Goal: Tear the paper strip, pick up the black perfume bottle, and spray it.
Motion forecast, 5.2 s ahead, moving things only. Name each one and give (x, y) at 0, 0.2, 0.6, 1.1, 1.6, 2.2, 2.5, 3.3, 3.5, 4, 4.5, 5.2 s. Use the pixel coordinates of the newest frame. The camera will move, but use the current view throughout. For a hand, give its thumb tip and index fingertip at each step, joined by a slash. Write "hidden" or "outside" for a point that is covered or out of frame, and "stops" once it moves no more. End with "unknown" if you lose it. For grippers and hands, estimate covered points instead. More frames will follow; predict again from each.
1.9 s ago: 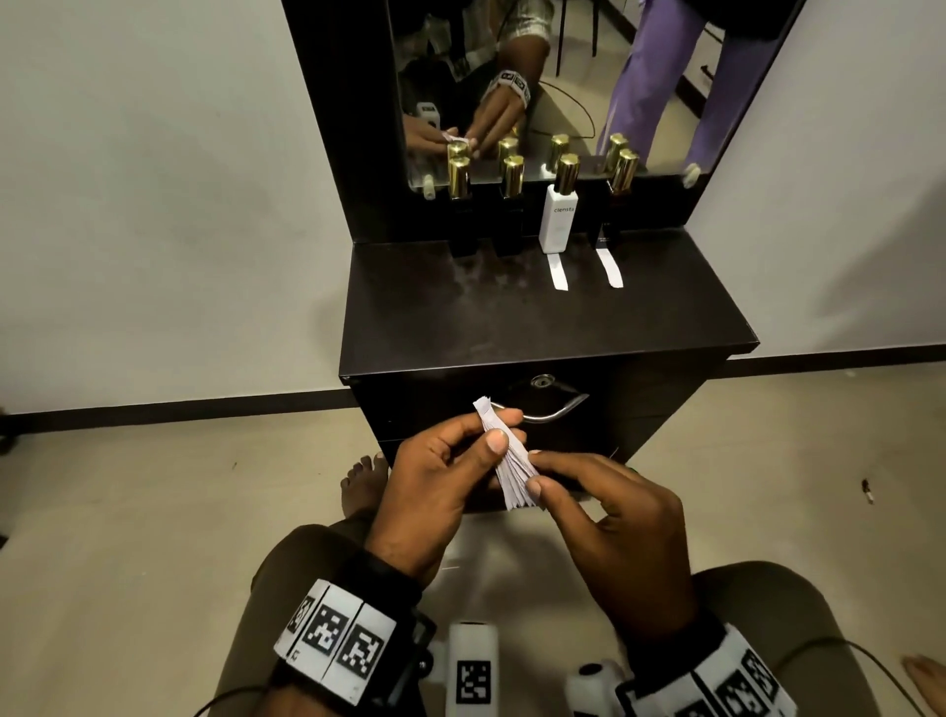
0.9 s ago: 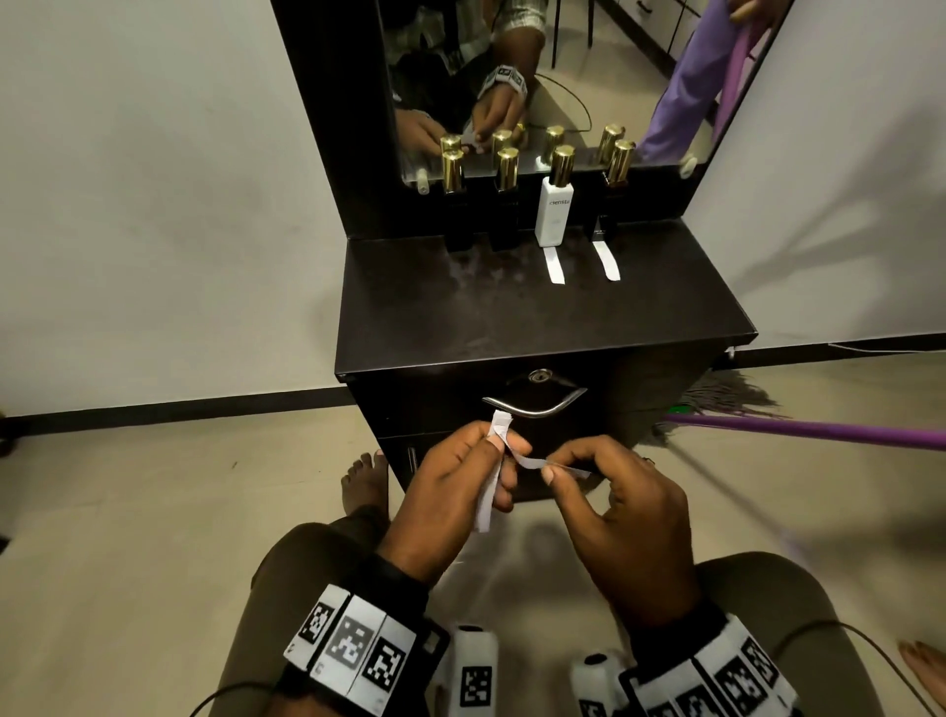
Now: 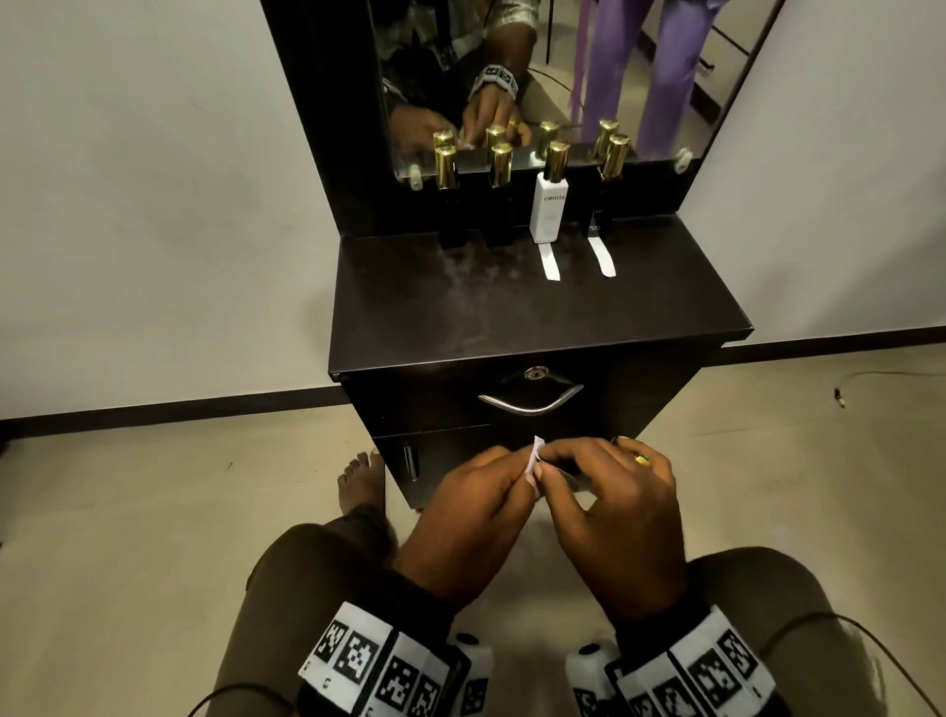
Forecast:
bundle of white paper strips: (534, 461) (530, 507) (520, 507) (526, 514) (518, 494) (528, 510) (544, 500) (554, 481) (620, 408) (666, 271) (674, 249) (674, 242)
single white paper strip: hidden hidden hidden hidden (559, 465) (555, 460) (551, 480) (548, 476) (534, 480) (551, 476) (540, 483) (550, 482)
left hand: (534, 469)/(556, 486) (536, 461)/(563, 475) (518, 462)/(533, 461) (516, 457)/(530, 480) (502, 444)/(529, 448) (519, 459)/(537, 452) (539, 459)/(552, 442) (523, 447)/(544, 435) (507, 445)/(533, 442) (532, 447)/(560, 455) (520, 445)/(540, 434) (518, 446)/(536, 433)
right hand: (541, 467)/(540, 455) (543, 469)/(542, 458) (541, 473)/(541, 466) (542, 469)/(541, 468) (550, 462)/(552, 459) (567, 464)/(572, 425) (553, 471)/(561, 443) (557, 465)/(547, 464) (615, 396)/(615, 393) (678, 267)/(682, 271) (638, 285)/(664, 280) (651, 283)/(666, 263)

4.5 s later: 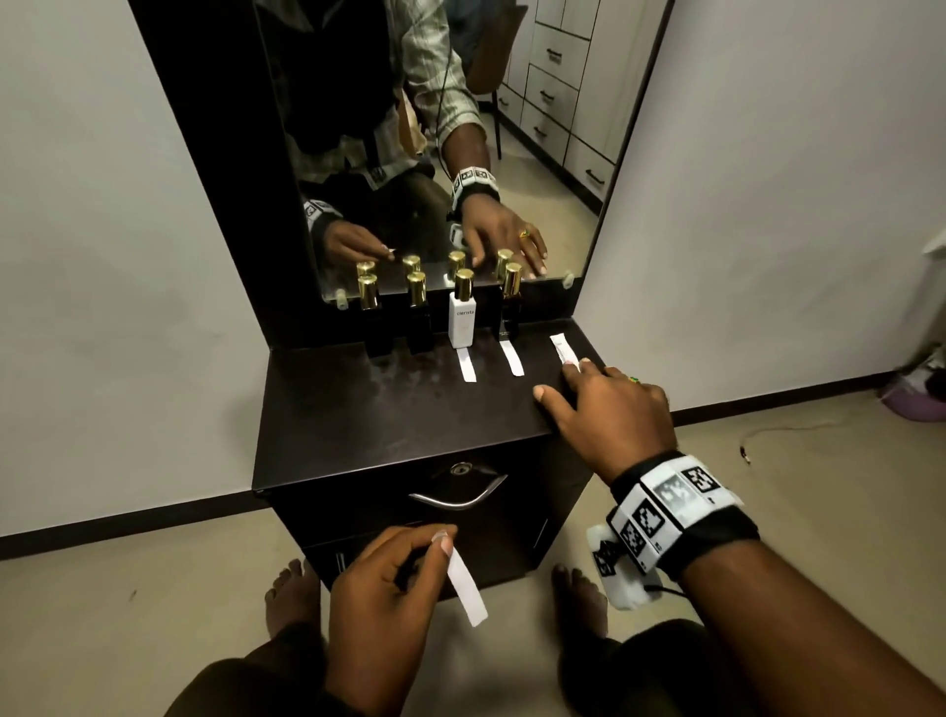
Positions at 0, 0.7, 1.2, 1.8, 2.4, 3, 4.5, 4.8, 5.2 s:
single white paper strip: (464, 584) (473, 582) (459, 555) (459, 543) (384, 473) (366, 481) (445, 557) (436, 553) (426, 537)
black perfume bottle: (420, 327) (420, 327) (420, 327) (420, 327) (420, 327) (419, 324) (481, 525) (478, 525) (460, 510)
gold perfume cap: (417, 288) (417, 288) (417, 288) (417, 288) (417, 288) (418, 284) (495, 474) (527, 403) (527, 401)
left hand: (444, 547)/(462, 534) (442, 547)/(457, 534) (429, 538)/(436, 537) (433, 533)/(456, 520) (383, 524)/(396, 508) (370, 525)/(385, 502) (474, 570)/(479, 550) (474, 562)/(471, 543) (450, 562)/(455, 534)
right hand: (540, 385)/(564, 377) (545, 388)/(558, 368) (478, 556)/(472, 561) (479, 513)/(486, 531) (436, 346)/(438, 316) (414, 300)/(404, 265) (485, 487)/(486, 462) (519, 415)/(525, 380) (524, 408)/(527, 382)

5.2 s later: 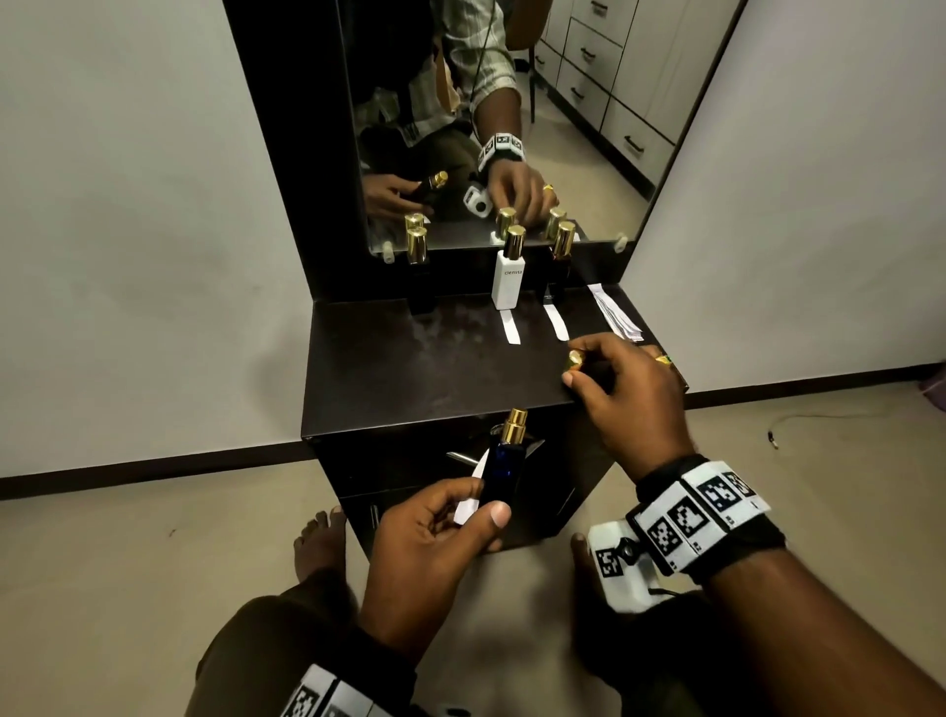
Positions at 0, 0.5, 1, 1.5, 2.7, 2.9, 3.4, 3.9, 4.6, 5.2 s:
single white paper strip: (473, 491) (546, 504) (501, 484) (542, 519) (504, 479) (503, 477) (499, 475) (496, 477) (494, 483) (495, 491)
black perfume bottle: (503, 469) (518, 494) (583, 475) (595, 519) (573, 513) (571, 526) (563, 528) (559, 522) (551, 527) (539, 531)
left hand: (498, 516)/(502, 490) (515, 525)/(533, 519) (502, 515)/(520, 499) (522, 548)/(550, 541) (466, 500)/(480, 490) (468, 500)/(481, 491) (463, 496)/(477, 490) (459, 496)/(466, 495) (459, 496)/(466, 497) (463, 500)/(471, 500)
right hand: (570, 372)/(574, 346) (550, 463)/(536, 416) (593, 471)/(574, 430) (554, 501)/(565, 498) (592, 479)/(555, 461) (578, 483)/(552, 461) (567, 485)/(549, 465) (568, 487)/(544, 455) (522, 516)/(529, 465) (514, 521)/(515, 478)

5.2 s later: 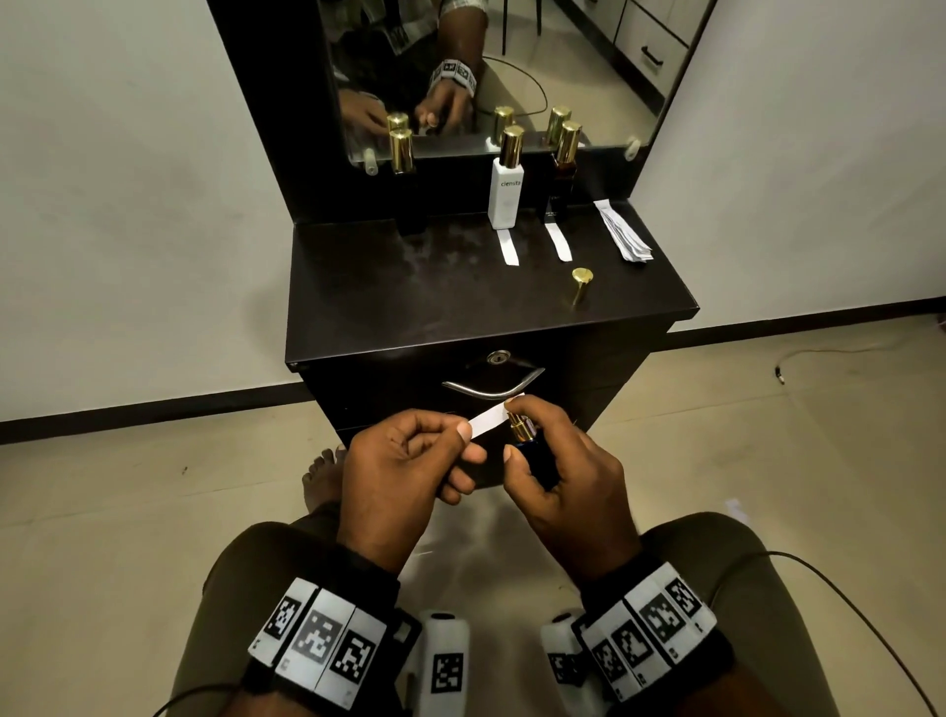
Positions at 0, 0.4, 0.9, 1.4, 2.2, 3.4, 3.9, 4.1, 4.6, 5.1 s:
single white paper strip: (492, 417) (495, 404) (458, 379) (447, 380) (445, 381) (447, 367) (456, 381) (454, 385) (447, 386) (453, 334)
black perfume bottle: (538, 457) (585, 440) (560, 443) (542, 432) (550, 396) (497, 397) (506, 404) (504, 407) (493, 406) (541, 395)
gold perfume cap: (581, 285) (581, 285) (581, 285) (581, 285) (581, 285) (552, 289) (515, 340) (513, 344) (501, 355) (566, 349)
left hand: (458, 427)/(467, 427) (453, 420)/(462, 420) (428, 406)/(438, 407) (415, 402)/(425, 391) (485, 427)/(466, 380) (486, 438)/(466, 383) (493, 444)/(476, 393) (491, 444)/(474, 393) (482, 444)/(465, 394) (459, 361)/(479, 332)
right hand: (512, 447)/(513, 403) (559, 427)/(582, 374) (529, 447)/(553, 402) (555, 418)/(535, 375) (564, 384)/(558, 322) (556, 290)/(564, 261) (519, 340)/(517, 308) (521, 349)/(512, 313) (497, 438)/(505, 320) (533, 426)/(578, 324)

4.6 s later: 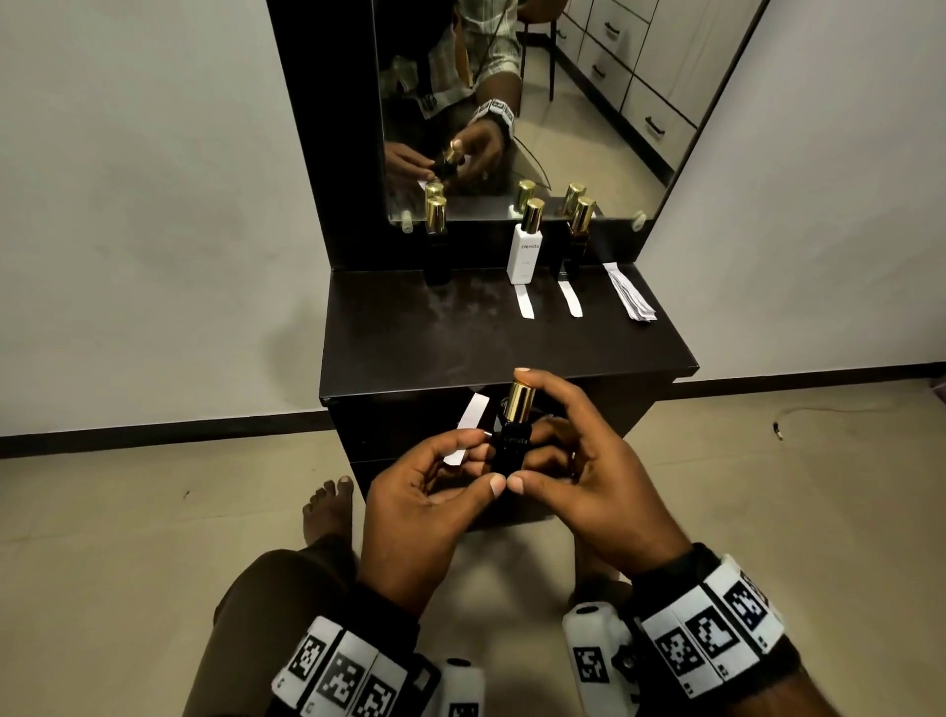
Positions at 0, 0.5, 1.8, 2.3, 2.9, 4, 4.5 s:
single white paper strip: (467, 427) (474, 383) (476, 339) (479, 302) (485, 285) (484, 298) (484, 298)
black perfume bottle: (508, 448) (550, 442) (587, 335) (583, 351) (580, 351) (510, 307) (484, 247)
gold perfume cap: (519, 402) (576, 399) (622, 290) (625, 309) (621, 305) (542, 264) (491, 203)
left hand: (496, 484)/(483, 436) (481, 406)/(500, 380) (485, 349)/(475, 300) (490, 307)/(477, 262) (517, 351)/(505, 308) (500, 333)/(505, 305) (461, 358)/(447, 304)
right hand: (510, 479)/(524, 371) (543, 469)/(588, 378) (578, 352)/(627, 285) (575, 373)/(635, 311) (569, 367)/(618, 305) (551, 244)/(547, 226) (489, 196)/(493, 181)

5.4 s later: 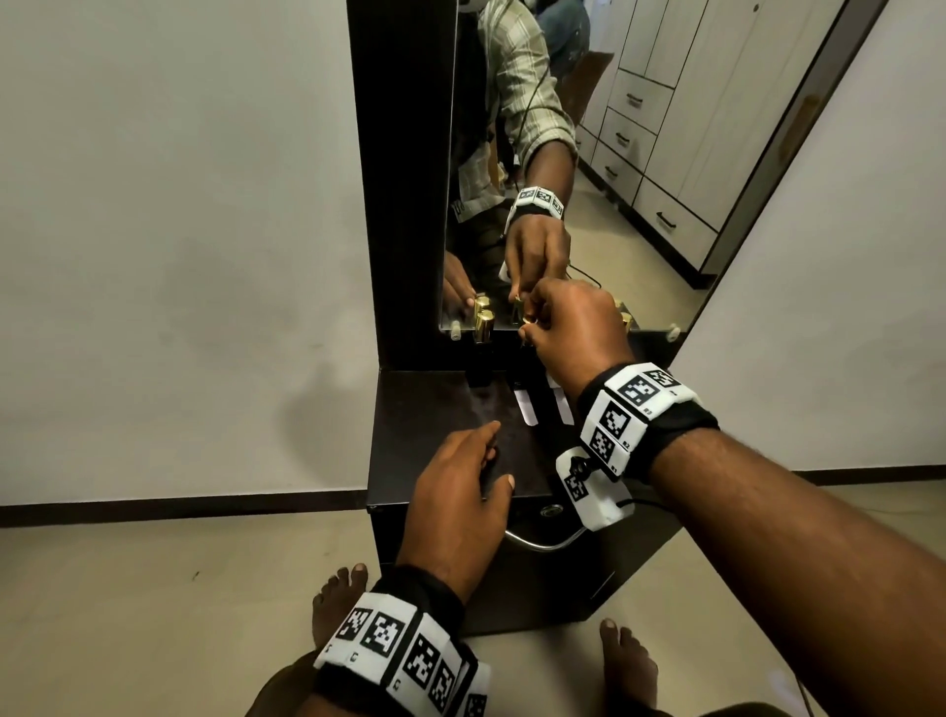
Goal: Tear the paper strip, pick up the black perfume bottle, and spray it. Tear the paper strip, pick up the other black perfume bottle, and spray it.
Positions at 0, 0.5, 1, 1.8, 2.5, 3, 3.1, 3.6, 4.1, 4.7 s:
bundle of white paper strips: hidden hidden hidden (666, 397) (657, 435) (594, 532) (545, 610) (525, 619) (516, 613) (516, 599)
left hand: (510, 474)/(502, 416) (507, 475)/(499, 414) (510, 476)/(499, 412) (531, 524)/(545, 481) (570, 594)/(587, 574) (533, 586)/(562, 586) (520, 588)/(555, 585) (506, 584)/(535, 577) (508, 587)/(536, 575) (509, 590)/(542, 589)
right hand: (523, 325)/(529, 310) (534, 323)/(536, 305) (532, 329)/(537, 304) (659, 445)/(670, 418) (673, 499)/(661, 440) (622, 602)/(607, 555) (584, 652)/(561, 609) (542, 671)/(548, 613) (561, 648)/(557, 646) (552, 648)/(559, 599)

